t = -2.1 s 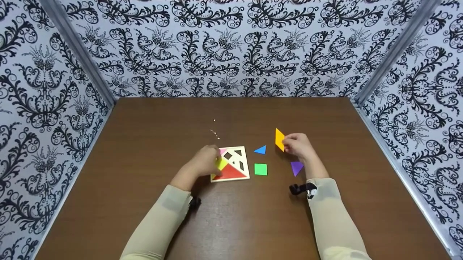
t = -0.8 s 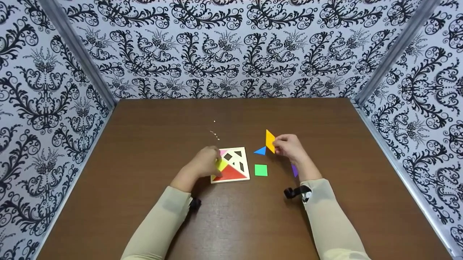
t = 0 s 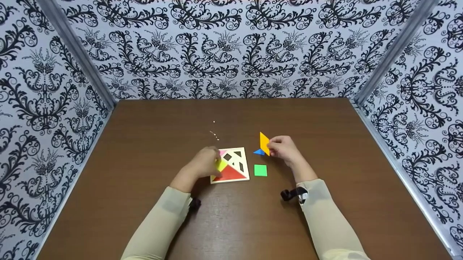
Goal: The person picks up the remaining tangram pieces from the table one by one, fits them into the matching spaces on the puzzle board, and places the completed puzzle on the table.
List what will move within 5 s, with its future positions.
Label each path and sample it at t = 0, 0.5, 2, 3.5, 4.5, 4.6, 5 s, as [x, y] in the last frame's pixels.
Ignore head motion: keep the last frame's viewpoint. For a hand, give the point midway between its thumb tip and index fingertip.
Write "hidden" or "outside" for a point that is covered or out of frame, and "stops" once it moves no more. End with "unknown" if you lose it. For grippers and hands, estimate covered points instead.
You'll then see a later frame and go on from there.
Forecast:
orange parallelogram tangram piece: [265, 144] [261, 145] [251, 152] [243, 159] stops
right hand: [268, 147] [264, 148] [255, 155] [246, 163] [246, 166] stops

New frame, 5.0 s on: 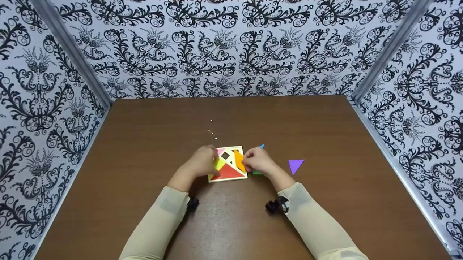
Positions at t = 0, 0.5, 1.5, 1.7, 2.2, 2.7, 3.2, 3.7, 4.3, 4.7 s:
right hand: [244, 165] [244, 166] [244, 168] [245, 169] [245, 169] [246, 169] [249, 165] [263, 152] [275, 145] [277, 144]

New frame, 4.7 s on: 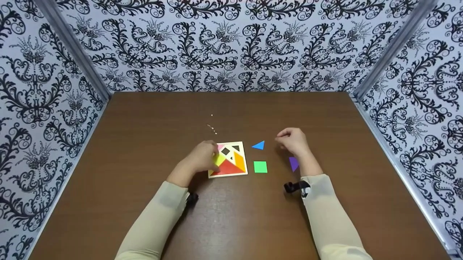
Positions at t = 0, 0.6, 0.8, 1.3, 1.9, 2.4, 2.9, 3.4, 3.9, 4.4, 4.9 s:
right hand: [278, 141] [265, 158] [263, 162] [262, 166] [263, 167] [262, 168] [262, 168] [264, 169] [263, 168] [264, 166] [264, 164]

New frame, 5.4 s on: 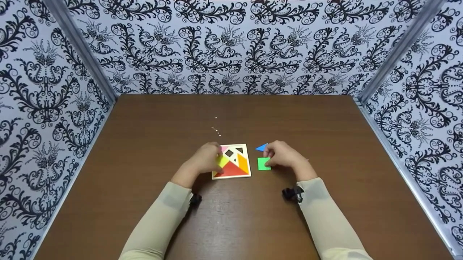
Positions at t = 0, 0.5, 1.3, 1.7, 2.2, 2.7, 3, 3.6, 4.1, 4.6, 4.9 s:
green square tangram piece: [264, 164] [264, 164] [261, 163] [260, 162] [260, 159] [259, 156] [257, 155] [254, 150] [255, 145] [252, 144] [247, 143]
right hand: [267, 165] [267, 164] [265, 162] [264, 161] [265, 158] [264, 155] [262, 154] [258, 149] [261, 146] [257, 144] [252, 144]

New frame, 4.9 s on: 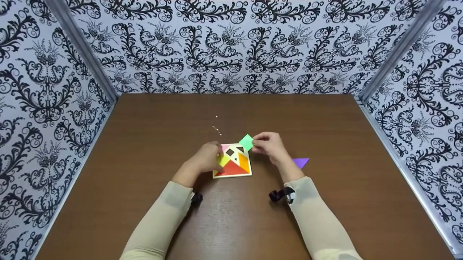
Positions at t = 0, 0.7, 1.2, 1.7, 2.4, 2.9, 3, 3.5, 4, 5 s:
green square tangram piece: [247, 142] [240, 142] [236, 145] [234, 148] [231, 150] stops
right hand: [253, 143] [245, 143] [241, 145] [239, 148] [236, 151] stops

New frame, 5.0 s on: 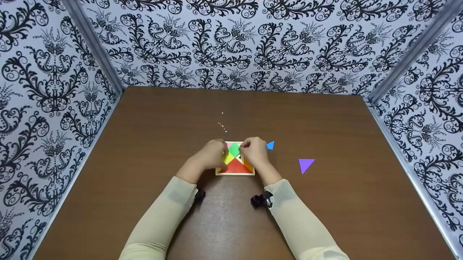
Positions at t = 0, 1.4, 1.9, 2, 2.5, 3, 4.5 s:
right hand: [242, 149] [241, 150] [242, 150] [242, 149] [249, 144] [259, 139] [269, 147]

